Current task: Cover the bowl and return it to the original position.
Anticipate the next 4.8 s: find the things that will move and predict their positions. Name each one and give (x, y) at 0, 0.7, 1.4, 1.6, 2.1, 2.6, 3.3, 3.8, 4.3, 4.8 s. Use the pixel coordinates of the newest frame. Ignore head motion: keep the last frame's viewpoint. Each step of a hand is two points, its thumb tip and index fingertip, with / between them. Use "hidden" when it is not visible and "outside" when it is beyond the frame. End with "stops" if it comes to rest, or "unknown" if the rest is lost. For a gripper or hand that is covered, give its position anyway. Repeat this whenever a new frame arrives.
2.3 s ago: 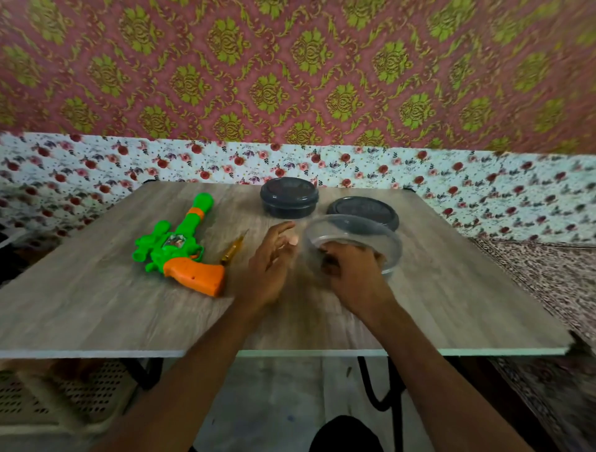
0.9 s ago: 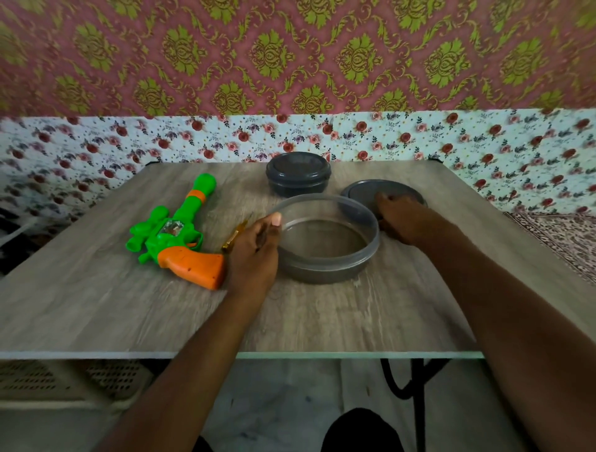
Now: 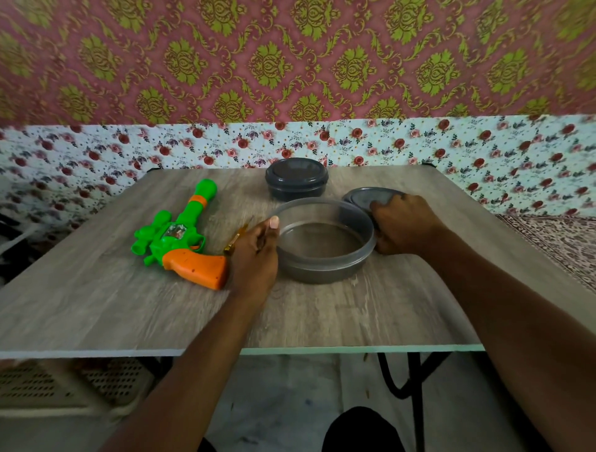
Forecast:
translucent grey plastic bowl: (323, 240) (320, 248) (320, 264) (321, 265) (323, 265) (321, 265) (331, 258) (338, 262) (335, 252) (341, 259)
large round dark grey lid: (374, 199) (333, 205) (321, 220) (321, 222) (321, 222) (318, 226) (330, 223) (336, 229) (333, 216) (338, 221)
left hand: (272, 216)/(276, 217) (270, 216)/(267, 207) (270, 214)/(276, 206) (281, 218)/(278, 207) (290, 226)/(273, 208) (280, 233)/(288, 218) (289, 234)/(290, 205) (298, 227)/(308, 219) (301, 222)/(303, 214) (307, 220)/(306, 213)
right hand: (365, 233)/(373, 208) (368, 216)/(364, 199) (333, 244)/(339, 222) (358, 215)/(349, 213) (349, 217)/(353, 222) (352, 206)/(352, 221) (373, 198)/(374, 217) (376, 196)/(357, 204) (375, 200)/(356, 204) (380, 200)/(361, 204)

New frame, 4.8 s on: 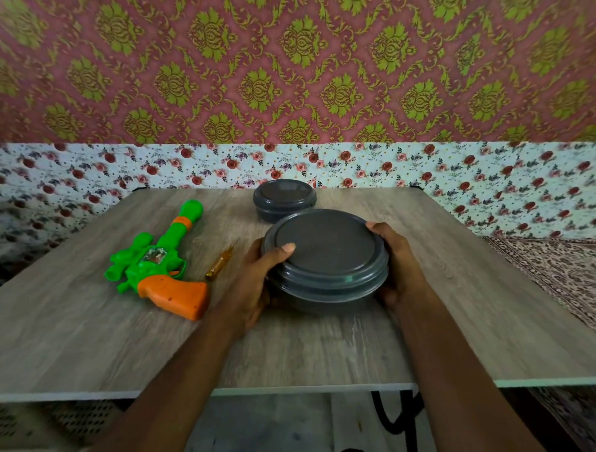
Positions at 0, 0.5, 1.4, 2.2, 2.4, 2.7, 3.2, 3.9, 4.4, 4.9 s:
translucent grey plastic bowl: (328, 286) (324, 277) (311, 262) (237, 193) (231, 176) (208, 132) (119, 100) outside outside outside
large round dark grey lid: (325, 246) (323, 238) (311, 227) (237, 167) (232, 155) (208, 114) (117, 84) outside outside outside
small grey lidded container: (285, 199) (285, 199) (285, 199) (294, 183) (297, 180) (300, 137) (246, 86) (15, 45) outside outside
yellow screwdriver: (221, 263) (213, 268) hidden hidden hidden hidden (4, 86) outside outside outside
left hand: (292, 246)/(292, 237) (270, 226)/(276, 257) (282, 221)/(271, 239) (210, 158)/(206, 175) (207, 146)/(203, 166) (174, 93)/(169, 125) (64, 65)/(52, 83) outside outside outside
right hand: (367, 225)/(349, 228) (352, 233)/(343, 232) (344, 223)/(336, 226) (298, 185)/(310, 199) (303, 182)/(313, 200) (316, 145)/(331, 162) (266, 84)/(288, 104) (24, 49)/(23, 69) outside outside

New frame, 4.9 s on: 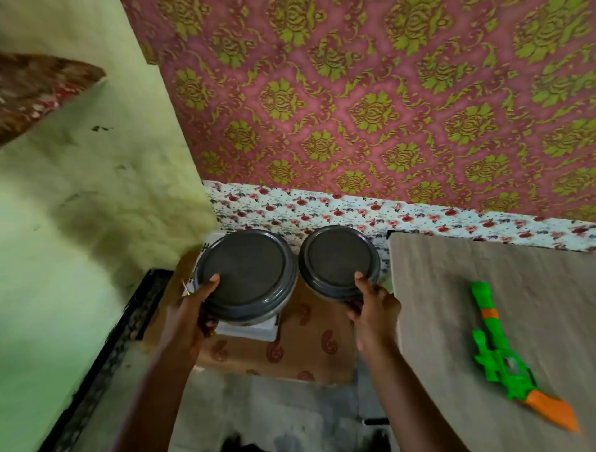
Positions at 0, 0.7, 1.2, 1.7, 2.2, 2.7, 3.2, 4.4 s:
translucent grey plastic bowl: (248, 291) (160, 282) (168, 280) (178, 283) (202, 334) (228, 351) (233, 325) (239, 318)
large round dark grey lid: (245, 273) (160, 270) (168, 270) (179, 277) (204, 330) (229, 346) (235, 320) (239, 316)
small grey lidded container: (339, 262) (252, 269) (245, 255) stops
yellow screwdriver: (187, 290) (111, 290) (124, 287) (132, 286) (163, 305) (192, 301) (198, 296) (206, 272)
left hand: (217, 278)/(214, 283) (135, 273)/(147, 285) (146, 273)/(153, 286) (157, 276)/(160, 288) (168, 299)/(168, 305) (203, 293)/(196, 298) (207, 290)/(201, 291) (212, 264)/(202, 260)
right hand: (355, 276)/(357, 286) (260, 275)/(259, 282) (244, 257)/(253, 273) (227, 267)/(224, 286) (215, 351)/(225, 344) (236, 361)/(247, 361) (242, 308)/(255, 325) (245, 334)/(246, 333)

